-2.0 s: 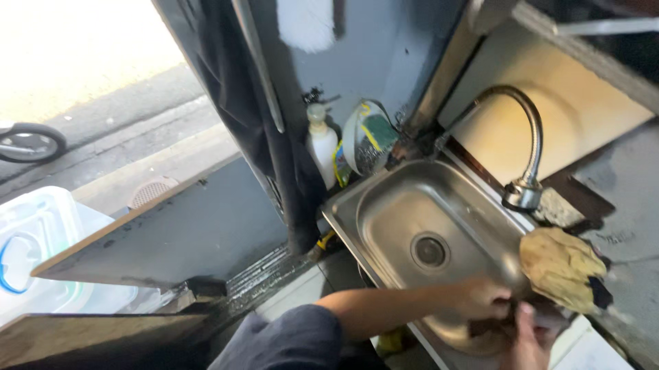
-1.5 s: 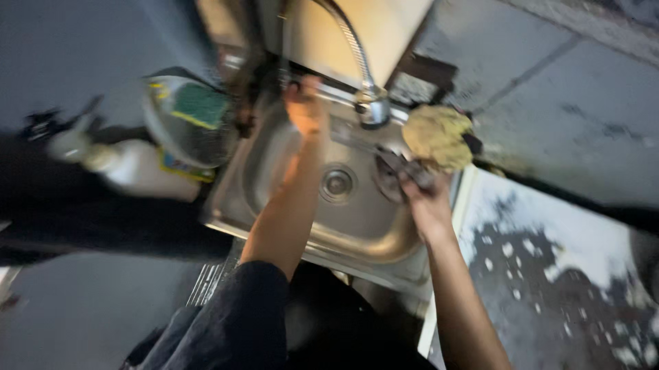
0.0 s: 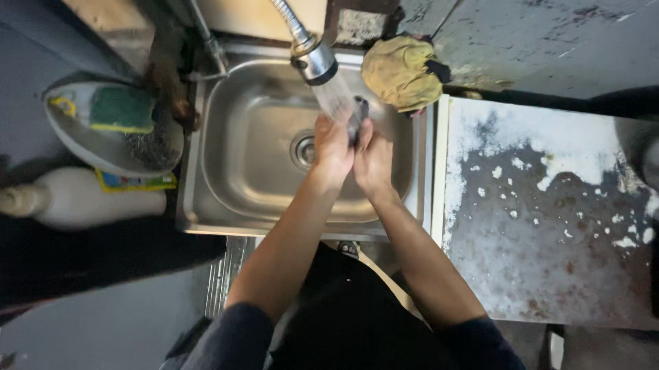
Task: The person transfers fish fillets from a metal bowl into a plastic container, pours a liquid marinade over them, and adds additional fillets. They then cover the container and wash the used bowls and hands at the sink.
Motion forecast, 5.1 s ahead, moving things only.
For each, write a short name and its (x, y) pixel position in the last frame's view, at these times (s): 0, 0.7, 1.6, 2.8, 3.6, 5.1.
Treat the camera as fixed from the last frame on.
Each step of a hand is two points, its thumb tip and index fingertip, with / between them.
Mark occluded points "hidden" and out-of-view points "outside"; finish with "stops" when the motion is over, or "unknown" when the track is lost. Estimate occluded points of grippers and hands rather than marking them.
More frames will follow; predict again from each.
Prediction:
dark wiping rag: (356, 121) (355, 143) (289, 162) (480, 268) (451, 149) (550, 201)
left hand: (348, 106)/(347, 101) (333, 116)/(336, 115) (326, 175)/(322, 174) (456, 267)/(484, 255) (451, 163)/(458, 150) (549, 210)/(554, 199)
right hand: (363, 122)/(360, 127) (369, 127)/(357, 117) (247, 83)/(247, 74) (496, 314)/(496, 303) (501, 342)/(495, 335) (632, 336)/(632, 330)

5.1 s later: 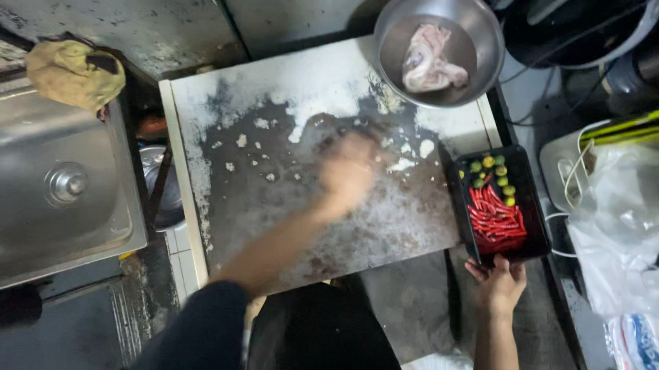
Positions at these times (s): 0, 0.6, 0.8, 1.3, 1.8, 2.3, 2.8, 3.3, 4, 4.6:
dark wiping rag: (362, 142) (160, 96) (215, 112) (313, 172) hidden hidden hidden hidden (278, 135) (278, 135)
black tray of chilies and limes: (498, 206) (500, 204) (497, 204) (495, 220) (504, 328) outside outside hidden hidden hidden
round metal bowl: (439, 49) (439, 49) (439, 49) (439, 49) (439, 49) (439, 49) (439, 49) (439, 49) (439, 49) (431, 72)
raw fish fillets: (431, 60) (431, 60) (431, 60) (431, 60) (431, 60) (431, 60) (431, 60) (431, 60) (431, 60) (431, 81)
left hand: (364, 153)/(367, 138) (179, 97)/(157, 85) (231, 134)/(218, 115) (297, 190)/(300, 168) (357, 148)/(357, 124) outside outside (392, 364)/(387, 349) (402, 171)/(401, 172) (404, 98)/(398, 91)
right hand: (499, 256)/(503, 248) (505, 254)/(503, 256) (505, 251)/(501, 255) (493, 271)/(488, 267) outside outside outside outside (440, 366)/(433, 368) (428, 361)/(422, 362)

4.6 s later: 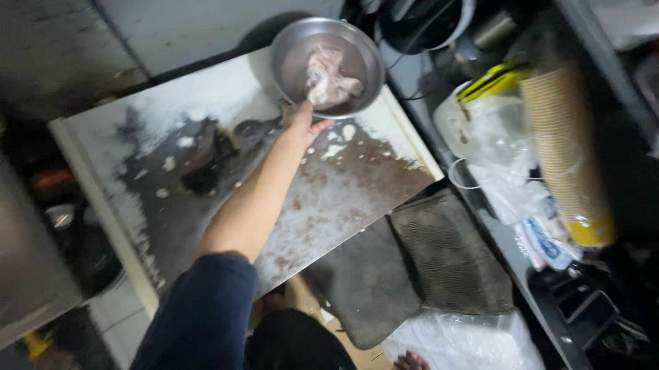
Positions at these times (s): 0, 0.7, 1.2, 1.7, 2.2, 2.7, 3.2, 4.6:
round metal bowl: (328, 68) (220, 286) outside outside outside outside outside outside
raw fish fillets: (331, 77) (225, 291) outside outside outside outside outside outside
left hand: (312, 97)/(305, 93) (201, 341)/(185, 308) outside outside outside outside outside outside
right hand: (401, 333)/(396, 337) (285, 312)/(270, 300) outside outside outside (92, 318)/(88, 322) (40, 239)/(40, 241) outside

